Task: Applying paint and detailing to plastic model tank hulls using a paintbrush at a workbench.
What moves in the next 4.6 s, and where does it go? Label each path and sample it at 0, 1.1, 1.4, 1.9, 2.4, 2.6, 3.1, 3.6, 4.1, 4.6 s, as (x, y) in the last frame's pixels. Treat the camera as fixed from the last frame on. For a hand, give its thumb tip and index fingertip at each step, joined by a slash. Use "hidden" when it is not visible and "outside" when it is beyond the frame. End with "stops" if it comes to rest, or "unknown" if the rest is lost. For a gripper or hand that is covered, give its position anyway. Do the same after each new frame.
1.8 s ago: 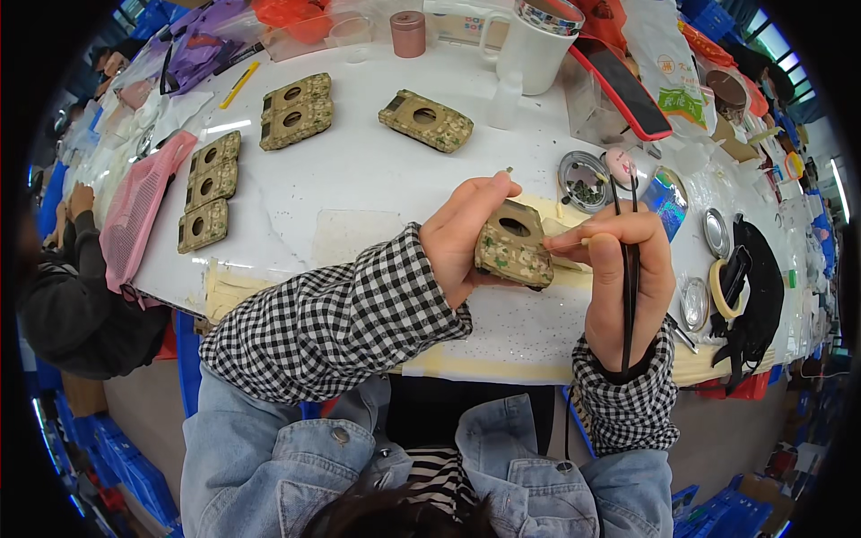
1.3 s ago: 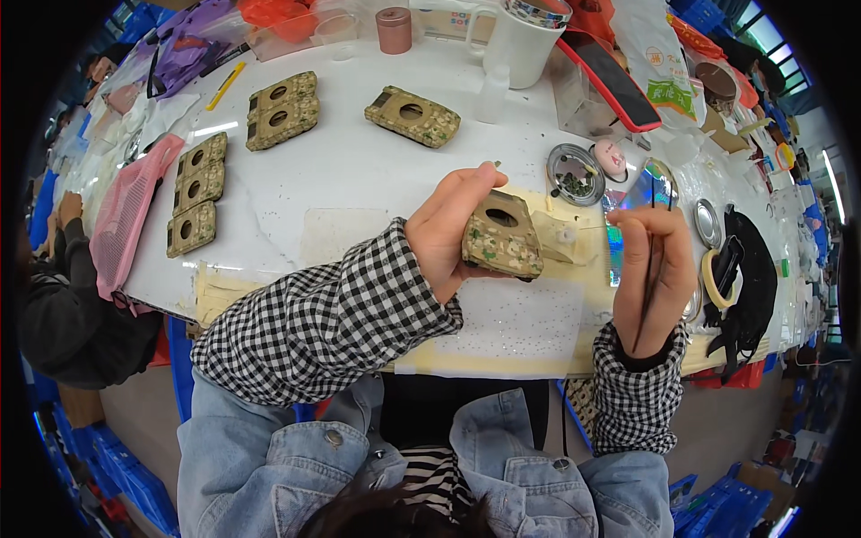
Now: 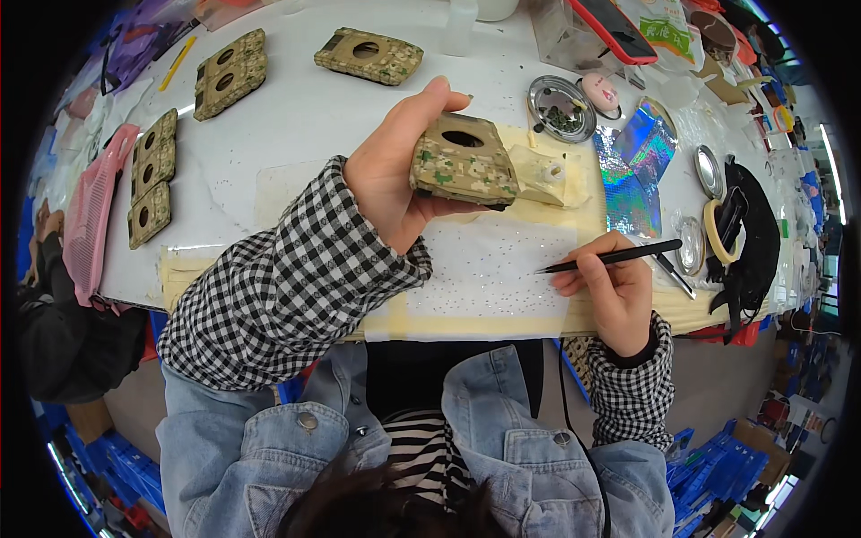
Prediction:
black tweezers: (612, 257) (611, 255) (609, 256) (611, 256) (620, 250) (663, 229) (651, 159) (642, 168) (641, 173) (643, 176)
right hand: (582, 256)/(577, 259) (584, 256)/(577, 260) (584, 255)/(577, 260) (584, 256)/(577, 261) (603, 243)/(592, 252) (645, 216)/(626, 222) (608, 141)/(584, 146) (588, 152)/(574, 155) (574, 158)/(569, 157) (573, 161)/(570, 159)

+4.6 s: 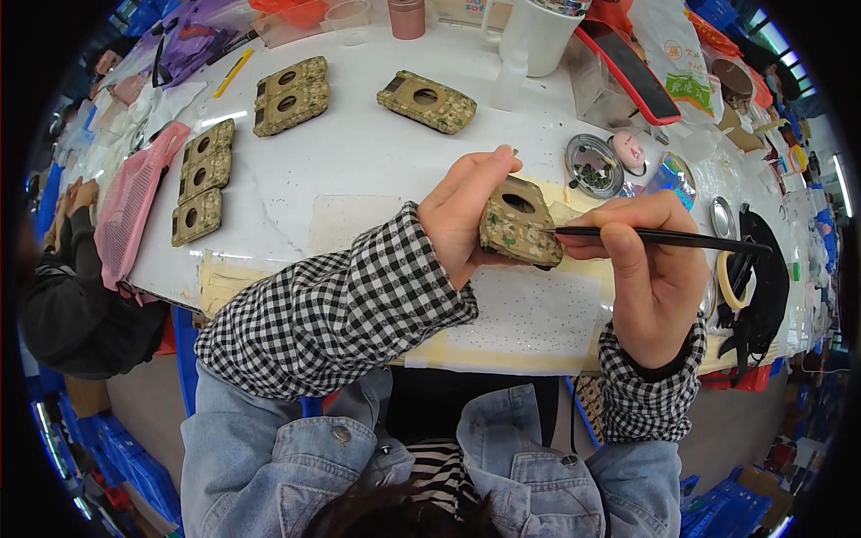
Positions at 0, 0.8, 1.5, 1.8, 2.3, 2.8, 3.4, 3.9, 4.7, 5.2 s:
black tweezers: (659, 237) (686, 264) (643, 277) (638, 282) (635, 283) (638, 284) (640, 281) (671, 293) (712, 311) (628, 258)
right hand: (605, 224)/(602, 221) (667, 229)/(658, 216) (585, 261)/(595, 211) (589, 256)/(579, 226) (586, 254)/(578, 229) (590, 257)/(580, 232) (594, 253)/(581, 230) unknown

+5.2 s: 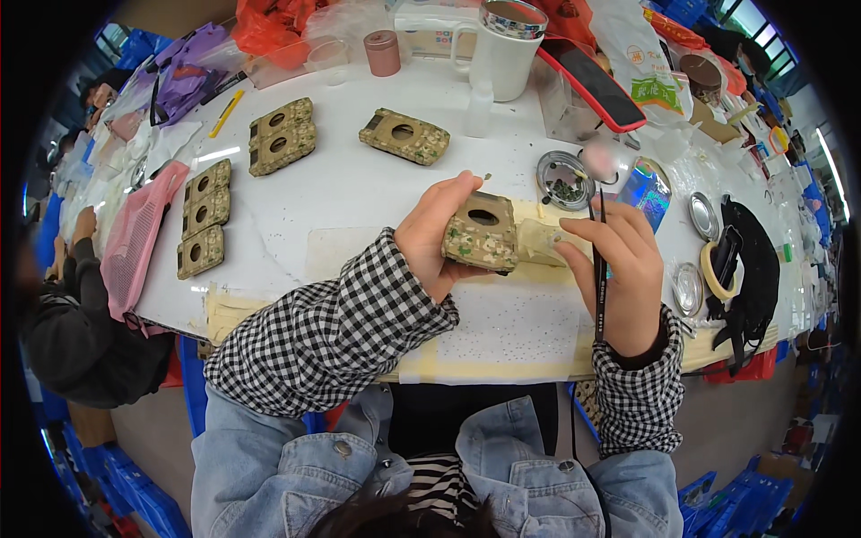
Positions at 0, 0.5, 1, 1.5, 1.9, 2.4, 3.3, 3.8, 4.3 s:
camouflage model tank hull: (482, 233) (479, 233) (485, 240) (485, 240) (484, 239) (472, 214) (483, 215) stops
black tweezers: (599, 262) (654, 270) (609, 257) (629, 254) (644, 252) (603, 262) (549, 309) stops
thin needle applicator with yellowish handle: (560, 235) (597, 229) (553, 229) (576, 224) (593, 220) (560, 230) (551, 238) stops
left hand: (455, 178)/(483, 186) (462, 182)/(492, 184) (471, 183)/(504, 191) (471, 182)/(504, 189) (469, 184)/(501, 188) (444, 165)/(475, 169) (461, 177)/(478, 158) unknown
right hand: (575, 244)/(584, 228) (611, 233)/(621, 219) (575, 220)/(561, 217) unknown

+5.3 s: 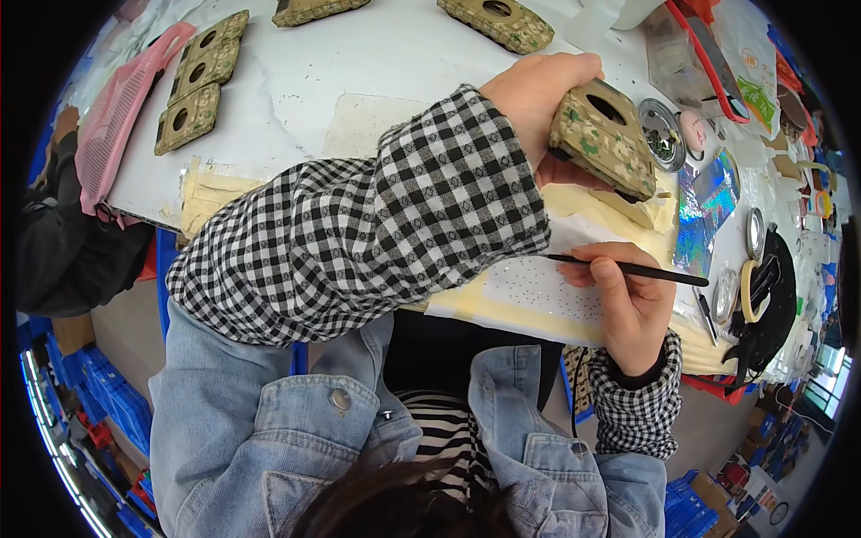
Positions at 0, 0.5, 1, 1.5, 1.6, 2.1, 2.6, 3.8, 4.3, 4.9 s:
camouflage model tank hull: (603, 137) (603, 135) (605, 137) (605, 138) (605, 138) (606, 138) (605, 137) (587, 174) stops
black tweezers: (626, 268) (625, 266) (623, 267) (622, 268) (623, 267) (627, 265) (632, 261) (744, 240) stops
left hand: (597, 66)/(608, 80) (594, 63)/(606, 91) (598, 63)/(614, 96) (596, 61)/(612, 97) (594, 59)/(608, 95) (597, 59)/(611, 96) (596, 60)/(610, 94) (601, 101)/(627, 131) (601, 101)/(630, 133) (610, 103)/(627, 138)

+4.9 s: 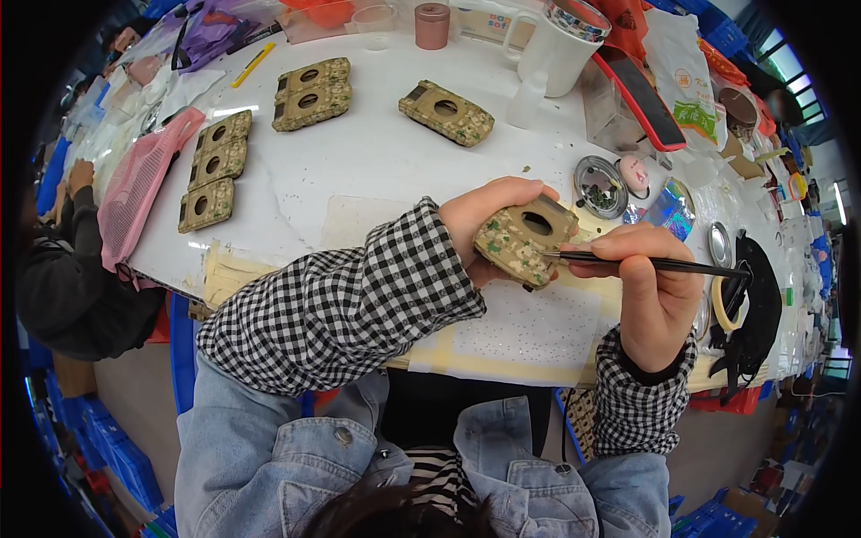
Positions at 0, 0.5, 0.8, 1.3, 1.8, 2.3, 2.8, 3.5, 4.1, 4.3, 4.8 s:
black tweezers: (648, 262) (647, 261) (646, 261) (647, 262) (647, 265) (647, 274) (646, 288) (636, 300) (637, 301) (640, 295) (709, 264)
left hand: (532, 181)/(556, 203) (530, 181)/(558, 199) (528, 180)/(560, 199) (529, 180)/(559, 197) (529, 179)/(558, 198) (532, 179)/(558, 199) (528, 181)/(554, 197) (526, 181)/(555, 195) (527, 181)/(555, 196) (527, 181)/(555, 196) (538, 173)/(553, 167)
right hand: (623, 258)/(602, 246) (628, 260)/(602, 244) (628, 260)/(602, 244) (629, 259)/(603, 243) (623, 261)/(602, 248) (616, 273)/(601, 252) (611, 287)/(602, 257) (582, 303)/(592, 263) (585, 303)/(594, 263) (598, 301)/(600, 260) (722, 267)/(696, 218)

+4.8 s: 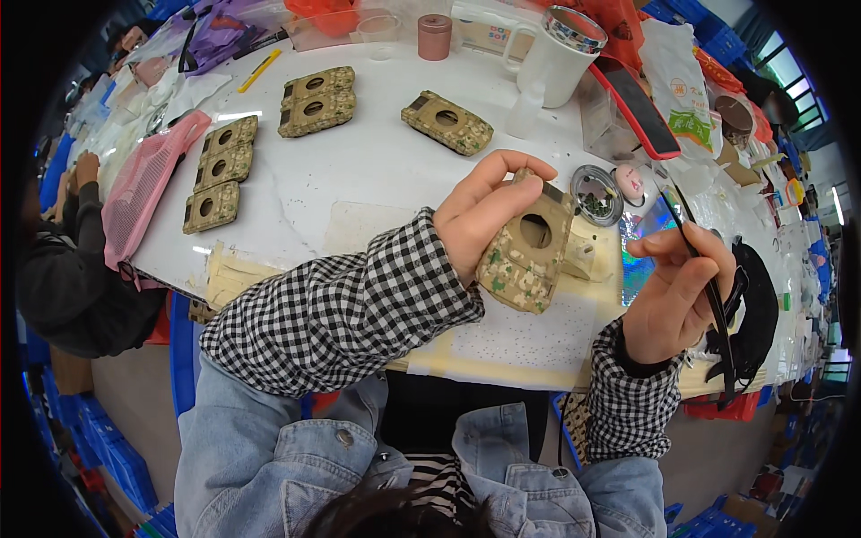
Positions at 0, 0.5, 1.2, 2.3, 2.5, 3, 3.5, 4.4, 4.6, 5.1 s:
camouflage model tank hull: (527, 242) (527, 246) (525, 251) (526, 250) (522, 221) (398, 150) (407, 161) (429, 135) stops
black tweezers: (700, 266) (668, 264) (638, 296) (665, 282) (685, 259) (690, 256) (687, 256) (685, 251) stops
left hand: (535, 181)/(549, 175) (540, 184)/(557, 172) (540, 189)/(559, 175) (541, 188)/(559, 178) (519, 161)/(530, 151) (383, 119)/(366, 118) (401, 145)/(375, 127) (380, 142)/(370, 110) (302, 126)/(292, 105) (312, 138)/(311, 107)
right hand: (713, 269)/(687, 223) (669, 261)/(664, 201) (627, 311)/(583, 292) (690, 291)/(621, 274) (712, 264)/(668, 230) (717, 257)/(673, 234) (710, 249)/(665, 230) (705, 244)/(659, 228) (705, 247)/(659, 235) (699, 238)/(654, 226)

